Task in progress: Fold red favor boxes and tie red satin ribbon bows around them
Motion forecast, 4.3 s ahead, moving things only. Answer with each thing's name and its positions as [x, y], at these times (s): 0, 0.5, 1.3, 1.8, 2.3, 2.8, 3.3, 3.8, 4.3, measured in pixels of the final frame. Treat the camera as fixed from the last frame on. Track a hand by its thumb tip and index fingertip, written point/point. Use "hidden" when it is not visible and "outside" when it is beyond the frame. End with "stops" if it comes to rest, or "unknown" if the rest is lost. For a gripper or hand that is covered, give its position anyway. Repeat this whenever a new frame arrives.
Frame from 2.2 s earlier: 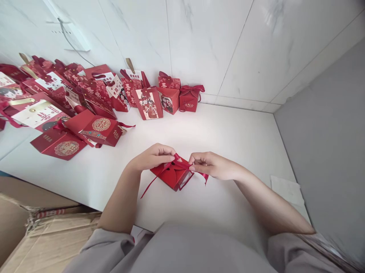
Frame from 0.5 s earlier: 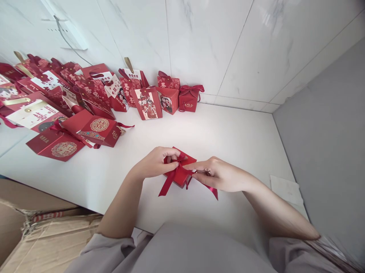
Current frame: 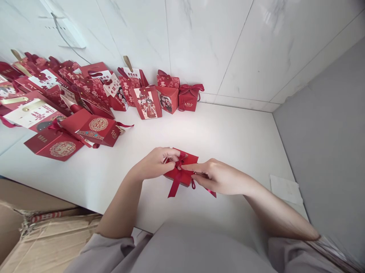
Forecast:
left hand: [175, 164]/[184, 166] [180, 165]/[185, 163] [177, 166]/[183, 167] [179, 167]/[183, 167] [179, 166]/[182, 167] [178, 168]/[185, 167] [178, 167]/[182, 167] [179, 169]/[181, 172] [176, 169]/[179, 174]
right hand: [198, 177]/[180, 174] [194, 183]/[179, 185] [199, 170]/[194, 176] [188, 167]/[191, 163] [190, 162]/[190, 165] [193, 164]/[194, 167] [190, 166]/[190, 161] [182, 169]/[179, 150] [182, 170]/[182, 161]

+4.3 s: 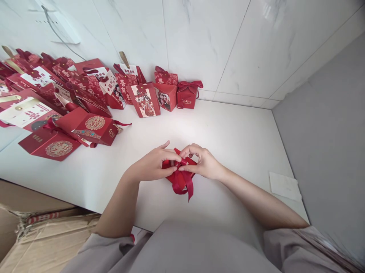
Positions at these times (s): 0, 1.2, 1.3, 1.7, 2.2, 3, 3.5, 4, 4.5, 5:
left hand: [174, 167]/[178, 172] [181, 168]/[186, 168] [180, 168]/[186, 166] [180, 169]/[184, 169] [176, 163]/[176, 172] [178, 162]/[178, 168] [179, 161]/[176, 161] [179, 167]/[184, 162] [177, 167]/[180, 166] [176, 164]/[177, 163]
right hand: [180, 169]/[181, 159] [195, 166]/[185, 165] [191, 168]/[186, 166] [186, 168]/[188, 167] [192, 167]/[188, 167] [189, 168]/[187, 169] [189, 168]/[188, 169] [190, 168]/[193, 168] [190, 168]/[190, 167] [187, 167]/[187, 168]

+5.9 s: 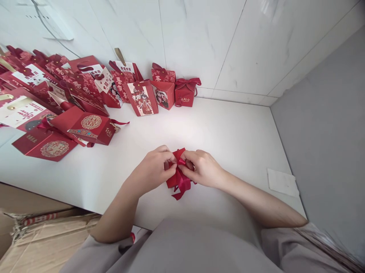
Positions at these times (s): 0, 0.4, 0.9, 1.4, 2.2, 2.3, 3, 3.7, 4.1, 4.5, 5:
left hand: [173, 166]/[173, 169] [171, 166]/[172, 167] [171, 163]/[173, 164] [172, 165]/[176, 168] [173, 164]/[176, 169] [174, 164]/[175, 169] [170, 164]/[170, 164] [180, 163]/[179, 156] [176, 159]/[180, 154] [175, 160]/[181, 159] [174, 159]/[174, 161]

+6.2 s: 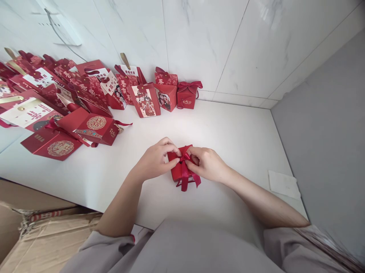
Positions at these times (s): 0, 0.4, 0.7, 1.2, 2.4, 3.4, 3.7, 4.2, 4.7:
left hand: [178, 160]/[180, 158] [179, 160]/[179, 160] [173, 158]/[178, 154] [179, 160]/[182, 160] [178, 154]/[181, 153] [179, 159]/[179, 160] [179, 154]/[177, 162] [180, 156]/[176, 163] [175, 159]/[170, 164]
right hand: [191, 162]/[195, 164] [191, 162]/[196, 164] [191, 162]/[196, 164] [191, 162]/[195, 163] [191, 162]/[194, 163] [192, 162]/[195, 163] [191, 162]/[195, 164] [193, 154]/[198, 161] [194, 156]/[203, 162]

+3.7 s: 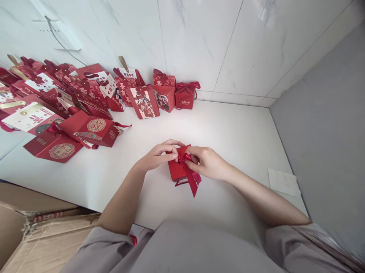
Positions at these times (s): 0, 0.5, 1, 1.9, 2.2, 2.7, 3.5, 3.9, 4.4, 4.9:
left hand: [178, 154]/[175, 162] [178, 156]/[174, 163] [174, 159]/[169, 165] [169, 160]/[164, 164] [178, 162]/[169, 162] [179, 157]/[163, 160] [180, 159]/[168, 158] [179, 159]/[168, 158] [177, 160]/[167, 159] [180, 162]/[170, 161]
right hand: [189, 162]/[193, 164] [191, 154]/[196, 161] [192, 156]/[201, 162] [195, 156]/[206, 159] [195, 154]/[204, 157] [193, 167]/[198, 171] [203, 172]/[219, 176] [202, 176]/[201, 182] [210, 172]/[219, 178] [204, 152]/[201, 156]

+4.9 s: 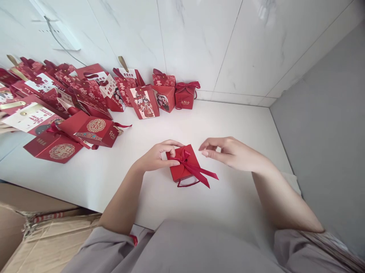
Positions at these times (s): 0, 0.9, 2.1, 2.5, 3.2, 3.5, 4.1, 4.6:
red favor box: [184, 164] [187, 163] [187, 166] [185, 163] [191, 160] [193, 156] [177, 150] [185, 150]
red satin ribbon: [185, 162] [187, 159] [184, 160] [184, 157] [192, 155] [194, 147] [180, 145] [186, 145]
left hand: [180, 163]/[170, 161] [177, 157]/[170, 164] [176, 161]/[177, 165] [181, 151]/[181, 151] [190, 161]/[185, 149] [170, 145]/[166, 148] [125, 132]/[121, 129] [122, 136]/[114, 137]
right hand: [204, 153]/[201, 156] [193, 153]/[202, 159] [196, 154]/[196, 157] [187, 167]/[186, 151] [203, 152]/[200, 155] [214, 144]/[214, 149] [240, 141]/[242, 148] [266, 137]/[265, 142]

